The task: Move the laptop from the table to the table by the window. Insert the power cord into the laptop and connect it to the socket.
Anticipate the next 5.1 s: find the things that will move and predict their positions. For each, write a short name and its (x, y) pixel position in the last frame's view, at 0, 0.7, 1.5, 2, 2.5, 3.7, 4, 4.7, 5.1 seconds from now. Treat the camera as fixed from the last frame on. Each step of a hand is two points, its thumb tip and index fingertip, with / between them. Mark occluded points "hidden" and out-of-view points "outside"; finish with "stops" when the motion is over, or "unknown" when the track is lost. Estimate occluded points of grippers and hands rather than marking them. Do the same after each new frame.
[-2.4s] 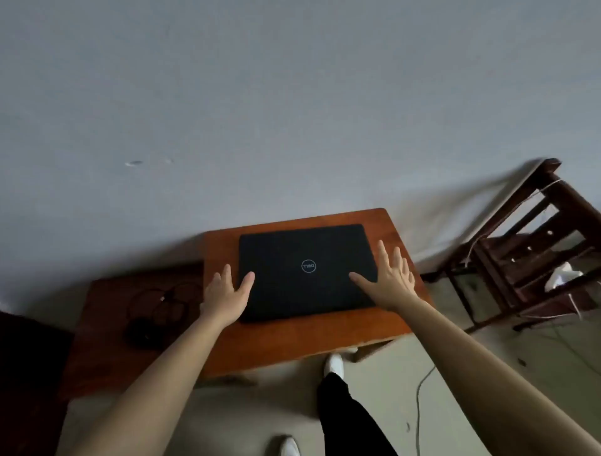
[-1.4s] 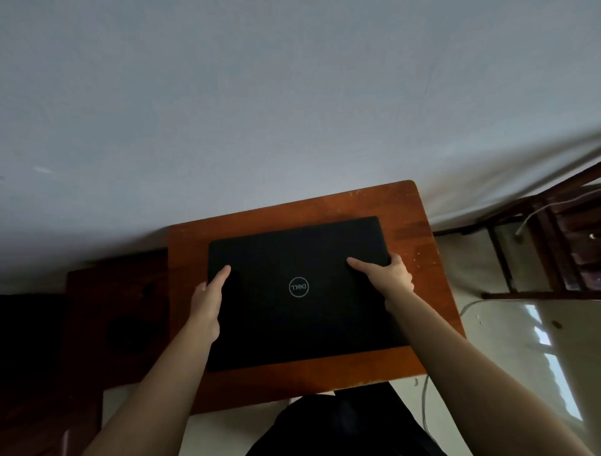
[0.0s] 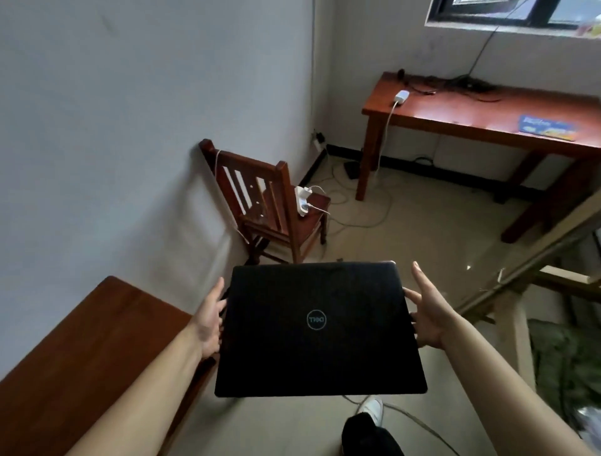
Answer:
black Dell laptop: (317, 327) (407, 209) (463, 130) (484, 93) (472, 101) (471, 113) stops
left hand: (225, 276)/(239, 298) (353, 160)/(349, 185) (435, 94)/(438, 111) (453, 68)/(455, 81) (448, 77)/(448, 88) (446, 88)/(433, 101) (447, 84)/(438, 94) (434, 70)/(425, 67) (425, 91)/(417, 89)
right hand: (411, 262)/(392, 287) (484, 167)/(463, 192) (527, 111)/(504, 124) (534, 71)/(517, 81) (517, 82)/(500, 95) (511, 90)/(508, 111) (509, 94)/(512, 108) (474, 80)/(477, 73) (450, 93)/(455, 91)

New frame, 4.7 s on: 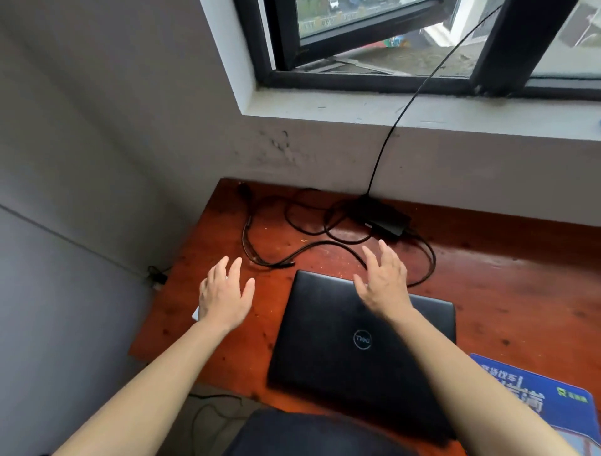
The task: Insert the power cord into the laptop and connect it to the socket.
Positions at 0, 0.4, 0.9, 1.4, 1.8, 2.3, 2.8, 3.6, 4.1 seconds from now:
left hand: (250, 278)/(237, 259) (262, 288)/(254, 269) (274, 266)/(272, 246) (273, 285)/(279, 279) (278, 286)/(281, 279) (285, 280)/(288, 276) (283, 280)/(283, 270) (282, 276)/(284, 272) (232, 289)/(221, 273)
right hand: (356, 277)/(366, 248) (311, 300)/(331, 269) (296, 320)/(330, 271) (295, 318)/(329, 271) (297, 322)/(329, 272) (298, 323)/(329, 273) (298, 322)/(329, 272) (295, 321)/(327, 272) (280, 269)/(288, 253)

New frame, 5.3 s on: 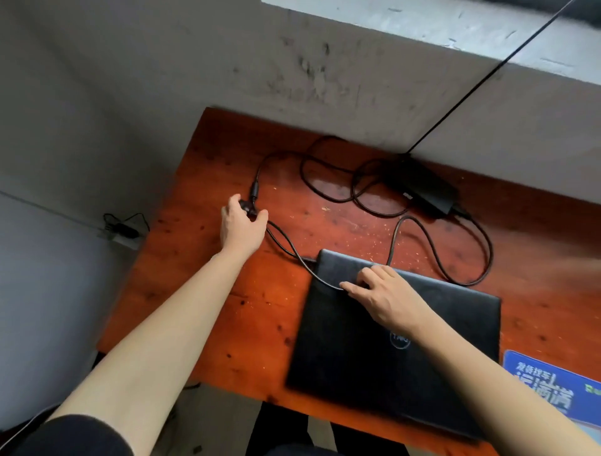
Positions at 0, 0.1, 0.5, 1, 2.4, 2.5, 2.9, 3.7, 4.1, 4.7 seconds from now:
black power cord with adapter: (399, 219) (399, 228) (409, 233) (412, 280) (368, 302) (373, 310) (376, 324) (363, 304) (368, 309) (373, 306)
white power strip with blue sockets: (214, 282) (214, 282) (214, 282) (214, 282) (161, 294) (154, 297) (139, 307) (133, 304) (134, 306) (141, 309)
left hand: (264, 209)/(239, 196) (268, 197)/(239, 190) (258, 210)/(239, 196) (246, 273)/(221, 231) (164, 325)/(143, 288) (159, 327)/(134, 289) (145, 340)/(115, 302) (148, 337)/(104, 302) (148, 347)/(104, 313) (125, 347)/(108, 326)
right hand: (360, 296)/(344, 280) (355, 306)/(344, 290) (355, 312)/(344, 289) (277, 254)/(262, 269) (221, 303)/(202, 334) (205, 317)/(193, 338) (192, 318)/(202, 307) (181, 334)/(194, 321) (177, 336)/(193, 317) (177, 327)/(195, 316)

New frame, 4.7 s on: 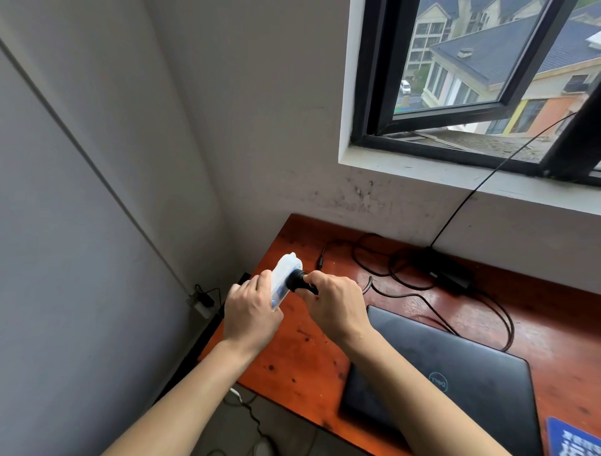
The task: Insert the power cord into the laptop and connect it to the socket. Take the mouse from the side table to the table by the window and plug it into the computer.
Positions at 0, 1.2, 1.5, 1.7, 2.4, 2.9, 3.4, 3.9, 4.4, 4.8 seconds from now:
black power cord with adapter: (404, 295) (403, 296) (401, 297) (401, 295) (397, 284) (380, 273) (386, 276) stops
white power strip with blue sockets: (283, 280) (254, 321) (259, 320) (261, 315) (296, 295) (285, 303) (307, 286) (292, 303) (288, 312) (288, 312)
left hand: (264, 307)/(266, 286) (257, 242)/(286, 262) (265, 238)/(293, 259) (266, 242)/(293, 264) (294, 319)/(288, 303) (288, 314)/(279, 318) (306, 296)/(295, 291) (295, 290)/(280, 265) (246, 371)/(214, 352) outside
right hand: (301, 288)/(310, 284) (277, 309)/(290, 301) (283, 311)/(297, 304) (284, 306)/(293, 298) (316, 296)/(328, 275) (342, 365)/(365, 333) (340, 367)/(364, 334) (353, 331)/(365, 309) (320, 327)/(320, 298) outside

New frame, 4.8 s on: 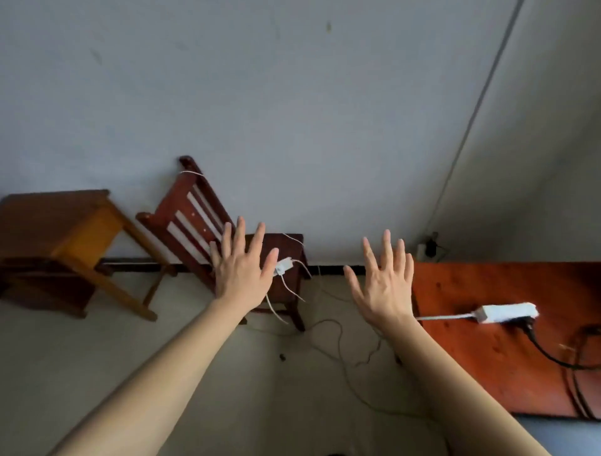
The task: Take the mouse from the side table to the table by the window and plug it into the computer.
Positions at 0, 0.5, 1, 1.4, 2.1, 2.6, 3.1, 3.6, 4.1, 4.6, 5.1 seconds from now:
left hand: (273, 251)/(259, 227) outside outside outside outside outside outside outside outside outside outside
right hand: (348, 268)/(366, 240) (73, 252)/(87, 218) outside outside outside outside outside outside outside/(10, 226) outside/(0, 234) outside

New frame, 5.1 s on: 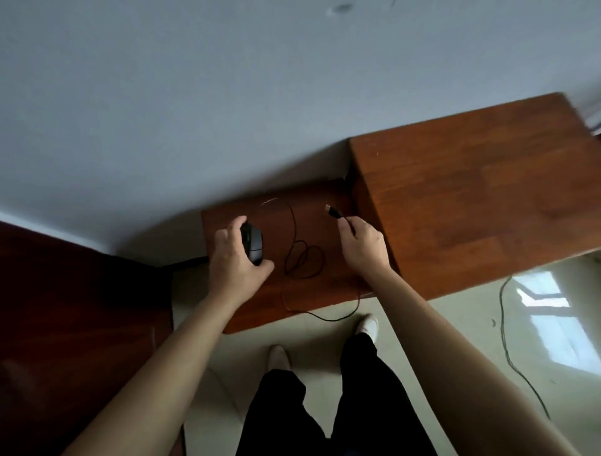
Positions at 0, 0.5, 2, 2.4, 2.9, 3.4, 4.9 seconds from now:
black wired mouse: (252, 244) (596, 159) outside outside outside outside outside
left hand: (269, 264)/(245, 220) (587, 211)/outside outside outside outside outside outside
right hand: (342, 217)/(339, 225) outside outside outside unknown

